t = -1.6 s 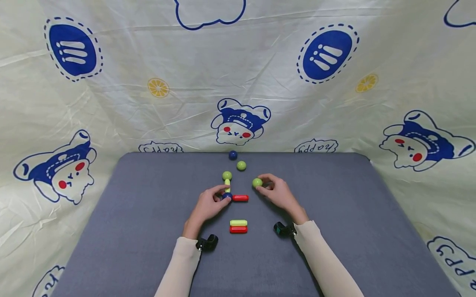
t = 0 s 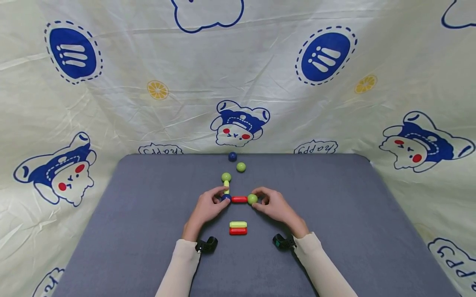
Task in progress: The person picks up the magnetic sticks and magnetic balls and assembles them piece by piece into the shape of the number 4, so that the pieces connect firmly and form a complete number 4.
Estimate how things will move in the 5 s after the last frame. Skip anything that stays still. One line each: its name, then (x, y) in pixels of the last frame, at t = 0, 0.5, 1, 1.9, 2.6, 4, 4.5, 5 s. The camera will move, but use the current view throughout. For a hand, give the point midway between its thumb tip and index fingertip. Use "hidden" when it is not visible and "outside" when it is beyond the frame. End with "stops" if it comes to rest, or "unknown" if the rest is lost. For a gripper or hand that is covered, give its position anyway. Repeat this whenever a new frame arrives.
yellow-green magnetic stick: (238, 224) (238, 224) (238, 224) (237, 224) (237, 222) (246, 185) (252, 180) (254, 182)
right hand: (260, 199) (260, 199) (257, 195) (242, 222) (241, 221) (252, 180) (260, 175) (263, 177)

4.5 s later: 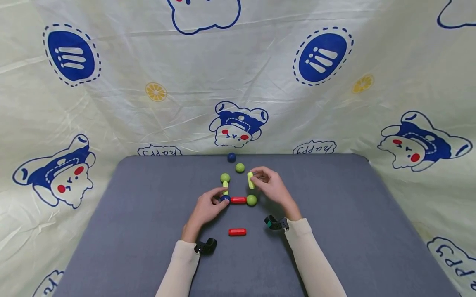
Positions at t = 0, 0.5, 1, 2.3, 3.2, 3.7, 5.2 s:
right hand: (259, 175) (262, 177) (261, 179) (259, 182) (259, 182) (260, 183) (252, 167)

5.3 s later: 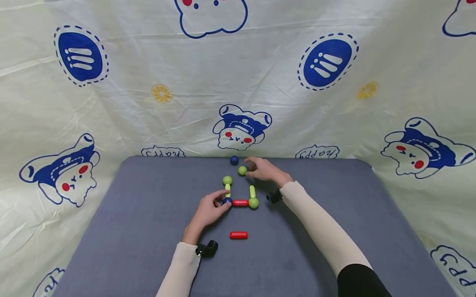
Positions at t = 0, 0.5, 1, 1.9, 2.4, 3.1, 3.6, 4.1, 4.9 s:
green magnetic ball: (242, 171) (243, 171) (250, 173) (252, 178) stops
right hand: (253, 169) (250, 171) (258, 174) (260, 177) stops

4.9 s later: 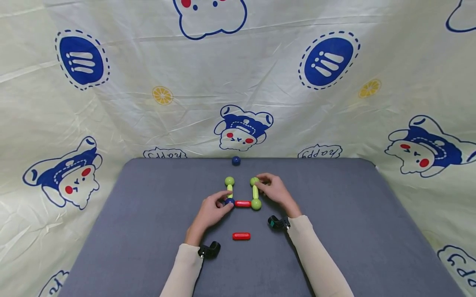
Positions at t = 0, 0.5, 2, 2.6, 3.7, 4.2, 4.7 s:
red magnetic stick: (242, 236) (242, 236) (242, 236) (241, 237) (264, 212) stops
right hand: (264, 180) (267, 181) (258, 225) (254, 235) (276, 215) stops

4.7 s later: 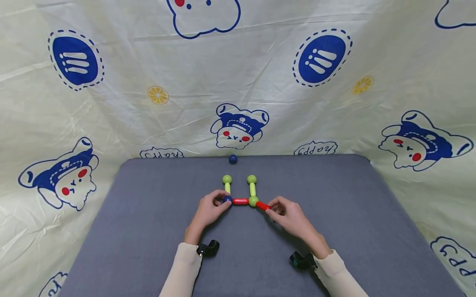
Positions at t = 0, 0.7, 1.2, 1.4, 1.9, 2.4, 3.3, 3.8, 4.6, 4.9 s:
red magnetic stick: (263, 206) (261, 210) (260, 212) (258, 213) (256, 214) stops
right hand: (275, 209) (273, 213) (270, 214) (268, 214) (265, 214) (264, 213) (262, 194) (249, 170) (247, 154) (247, 156)

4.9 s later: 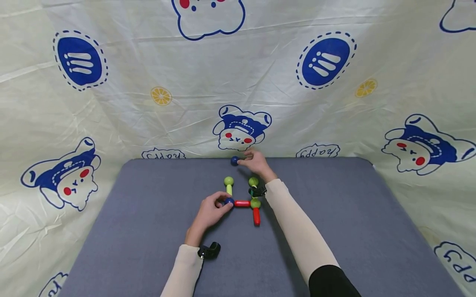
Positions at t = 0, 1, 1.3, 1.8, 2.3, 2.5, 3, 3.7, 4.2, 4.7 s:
blue magnetic ball: (234, 161) (234, 162) (236, 162) (240, 164) (244, 167) (245, 171) (253, 184) (256, 207) (256, 216) (263, 217)
right hand: (249, 158) (244, 161) (245, 162) (248, 162) (251, 167) (253, 171) (260, 184) (263, 206) (263, 214) (269, 217)

